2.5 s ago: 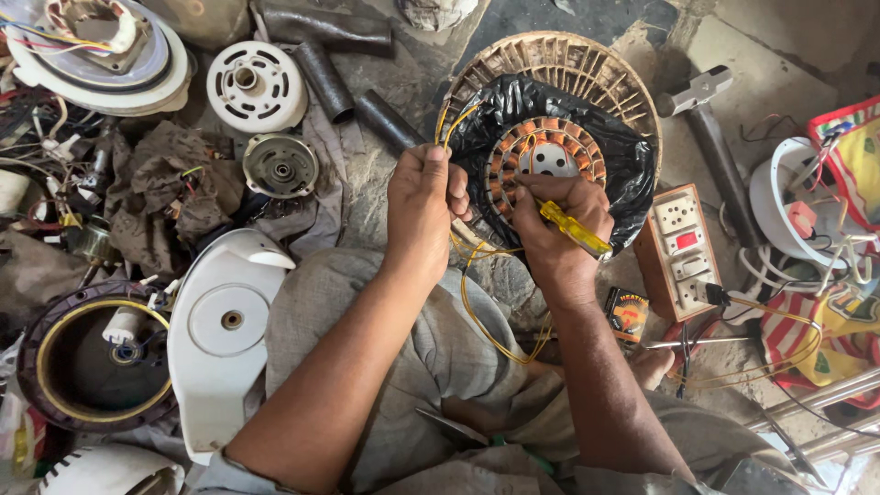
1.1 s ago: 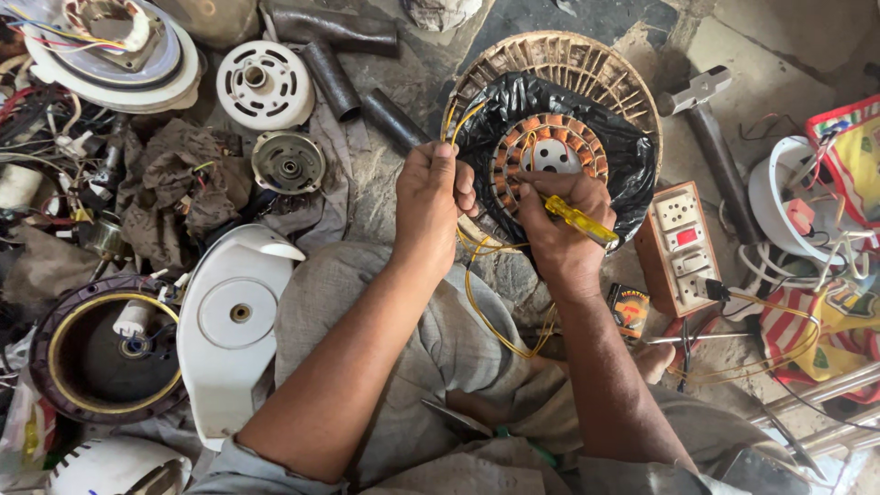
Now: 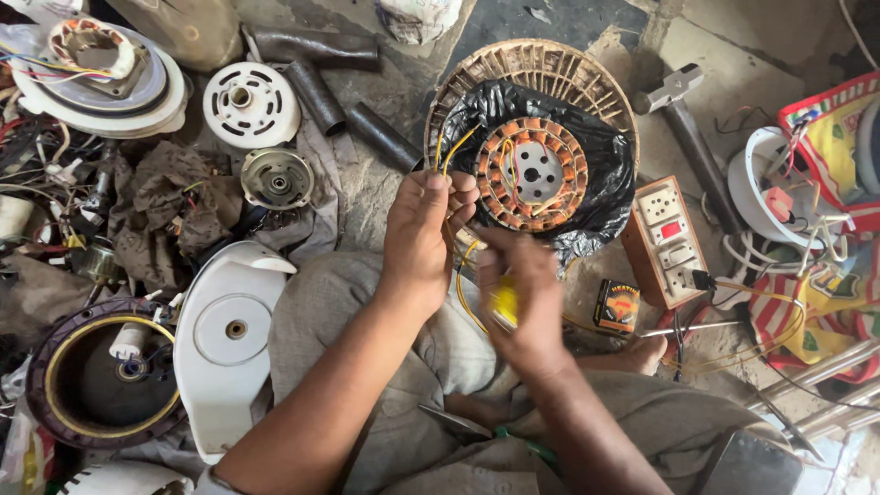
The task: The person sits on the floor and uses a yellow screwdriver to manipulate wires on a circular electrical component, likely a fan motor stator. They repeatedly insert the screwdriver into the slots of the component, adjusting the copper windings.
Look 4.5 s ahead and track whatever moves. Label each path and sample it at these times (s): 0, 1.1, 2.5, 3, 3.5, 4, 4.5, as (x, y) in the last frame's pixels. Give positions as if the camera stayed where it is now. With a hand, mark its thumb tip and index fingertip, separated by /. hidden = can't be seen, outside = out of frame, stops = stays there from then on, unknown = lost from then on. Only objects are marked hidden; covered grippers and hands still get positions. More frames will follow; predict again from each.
yellow screwdriver: (505, 300) (582, 255) (595, 255) (555, 215) (511, 177) (594, 193) (566, 201)
yellow test lead wires: (462, 252) (478, 248) (478, 240) (472, 241) (466, 240) (463, 235) (469, 233)
left hand: (435, 180)/(447, 183) (474, 180)/(462, 177) (480, 163)/(471, 161) (425, 145)/(434, 154) (408, 114)/(430, 121) (429, 116)/(450, 126) (435, 121)/(454, 128)
right hand: (490, 252)/(488, 237) (560, 252)/(560, 231) (568, 245)/(568, 222) (533, 210)/(531, 224) (486, 171)/(522, 134) (576, 163)/(596, 142) (532, 178)/(540, 173)

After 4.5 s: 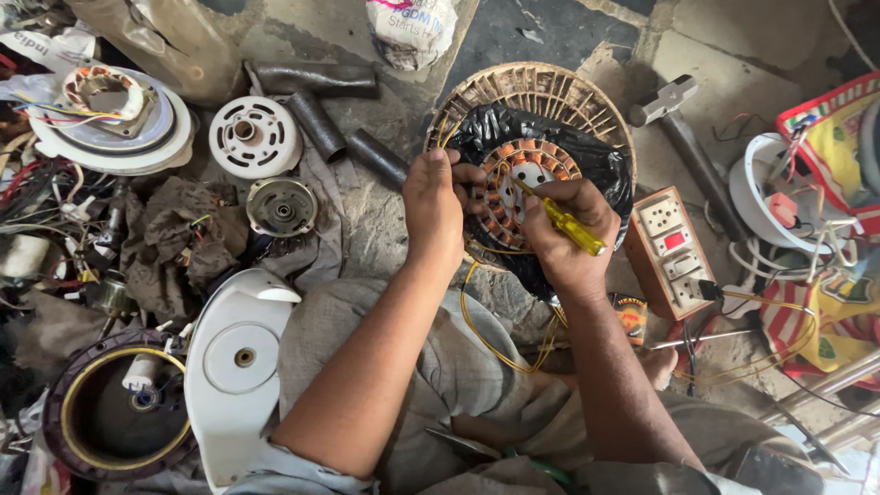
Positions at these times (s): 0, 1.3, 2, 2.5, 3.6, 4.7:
yellow screwdriver: (567, 223) (560, 221) (553, 224) (545, 226) (553, 222) (555, 217)
right hand: (532, 201)/(540, 196) (526, 202)/(535, 196) (520, 200)/(532, 195) (514, 198)/(520, 194) (514, 195)/(520, 193) (519, 188)/(530, 186)

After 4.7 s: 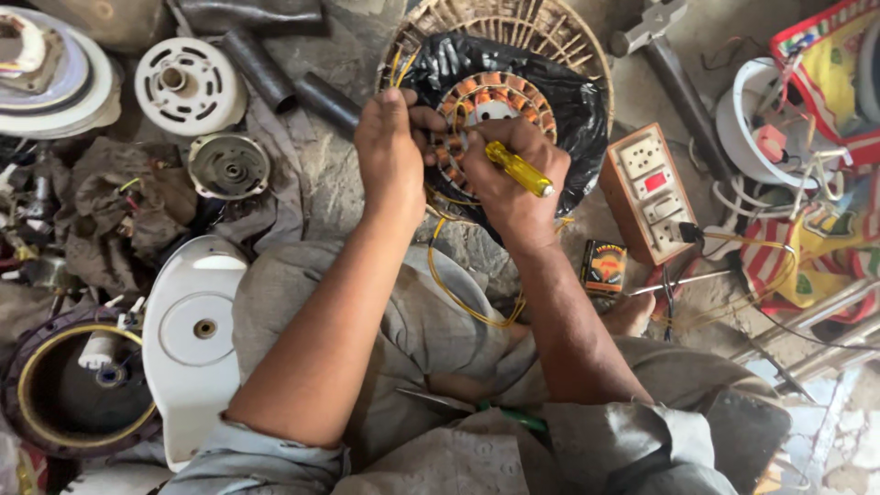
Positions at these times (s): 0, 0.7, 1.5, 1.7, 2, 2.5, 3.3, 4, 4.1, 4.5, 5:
yellow screwdriver: (513, 166) (511, 167) (513, 170) (513, 169) (514, 169) (515, 167) (449, 208) (617, 236) (603, 240) (587, 242) (561, 235)
left hand: (390, 91)/(413, 97) (388, 93)/(409, 99) (391, 94)/(411, 101) (391, 91)/(413, 97) (391, 91)/(414, 97) (393, 90)/(415, 95) (421, 140)/(436, 140) (442, 138)/(429, 139) stops
right hand: (473, 136)/(485, 133) (470, 136)/(478, 131) (470, 137)/(479, 137) (471, 138)/(481, 134) (472, 137)/(480, 132) (476, 135)/(483, 131) (447, 209)/(443, 190) (582, 220)/(576, 201) (568, 226)/(562, 204) (552, 230)/(544, 210) (534, 224)/(527, 205)

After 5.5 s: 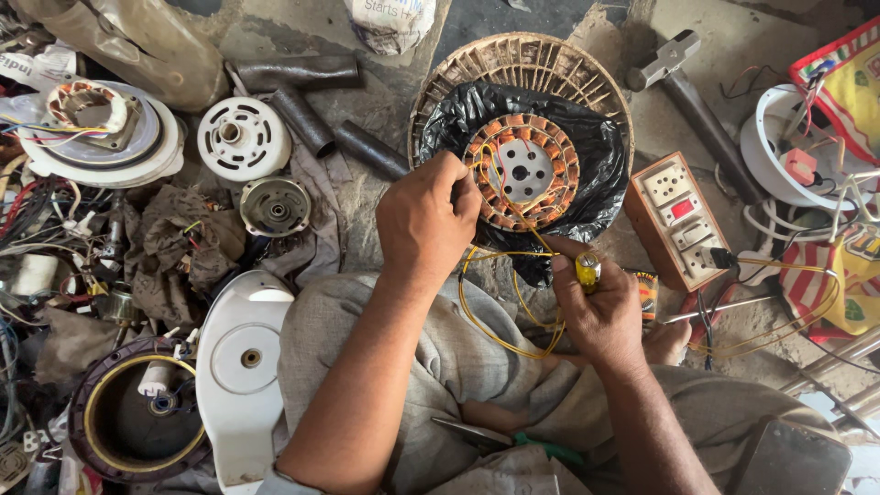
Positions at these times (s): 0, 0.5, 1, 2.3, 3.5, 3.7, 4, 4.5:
yellow screwdriver: (587, 271) (585, 274) (583, 272) (582, 271) (642, 236) (627, 212) (630, 203) (637, 204)
left hand: (471, 179)/(458, 181) (472, 179)/(459, 181) (484, 167)/(474, 170) (480, 165)/(467, 170) stops
right hand: (558, 262)/(550, 245) (555, 262)/(546, 245) (553, 261)/(546, 242) (553, 260)/(544, 243) (612, 225)/(604, 206) (597, 204)/(593, 188) (604, 196)/(599, 178) (607, 196)/(603, 180)

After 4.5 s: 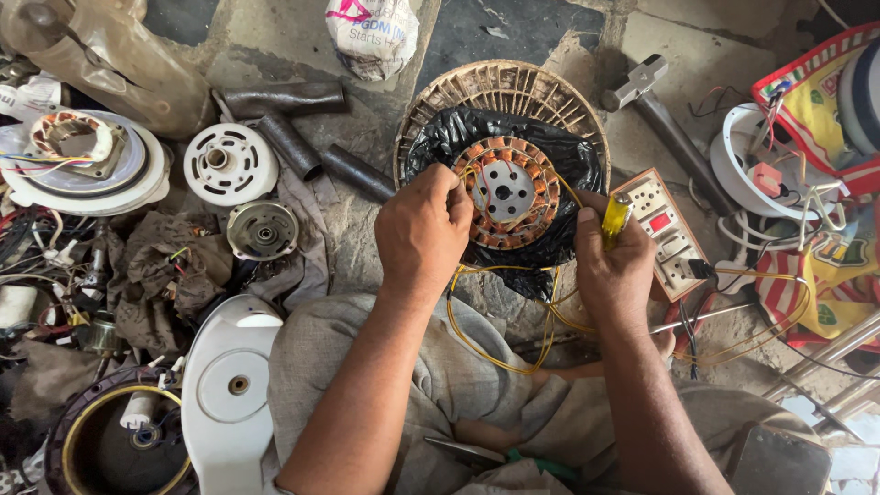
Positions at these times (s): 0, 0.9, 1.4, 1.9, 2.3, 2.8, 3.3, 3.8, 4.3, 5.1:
yellow screwdriver: (615, 220) (588, 231) (597, 236) (465, 273) (533, 171) (531, 180) (472, 248) (568, 209) (519, 269) (582, 279)
left hand: (461, 188)/(449, 193) (463, 186)/(451, 192) (462, 176)/(450, 182) (438, 204)/(448, 208) (404, 188)/(418, 193) (401, 181)/(414, 186) (398, 179)/(410, 187) (407, 178)/(416, 186) (453, 208)/(463, 209) (458, 179)/(450, 179)
right hand: (586, 213)/(582, 198) (581, 233)/(580, 210) (589, 227)/(588, 202) (464, 243)/(473, 231) (527, 179)/(542, 166) (517, 193)/(539, 183) (475, 239)/(472, 217) (542, 201)/(548, 196) (491, 258)/(495, 249) (558, 267)/(555, 252)

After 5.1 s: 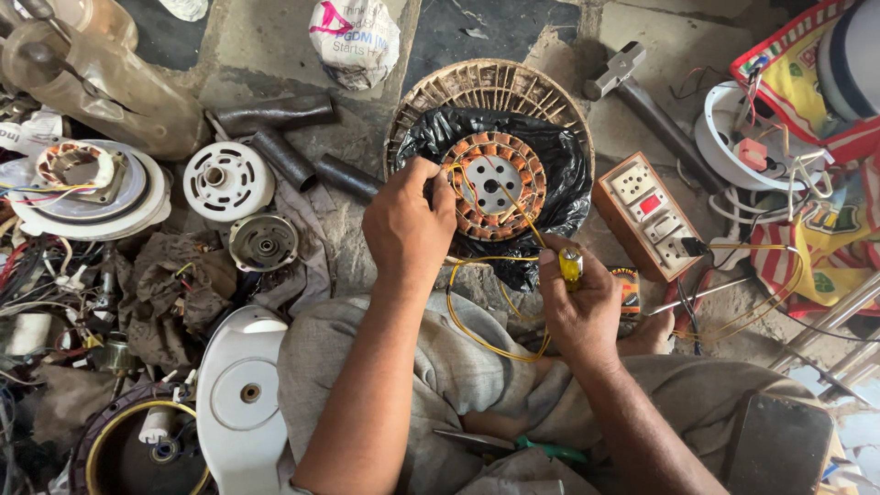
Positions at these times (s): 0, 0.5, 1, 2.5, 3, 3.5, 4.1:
yellow screwdriver: (571, 265) (575, 258) (572, 257) (566, 259) (590, 257) (561, 259) (561, 259)
left hand: (442, 176)/(434, 177) (440, 175)/(435, 176) (450, 178)/(440, 180) (447, 177)/(438, 179) (420, 160)/(412, 173) (445, 178)/(431, 186) (445, 177)/(430, 188)
right hand: (546, 255)/(543, 241) (547, 248)/(545, 234) (545, 245)/(541, 233) (538, 250)/(533, 236) (562, 242)/(564, 238) (538, 251)/(537, 247) (535, 252)/(535, 250)

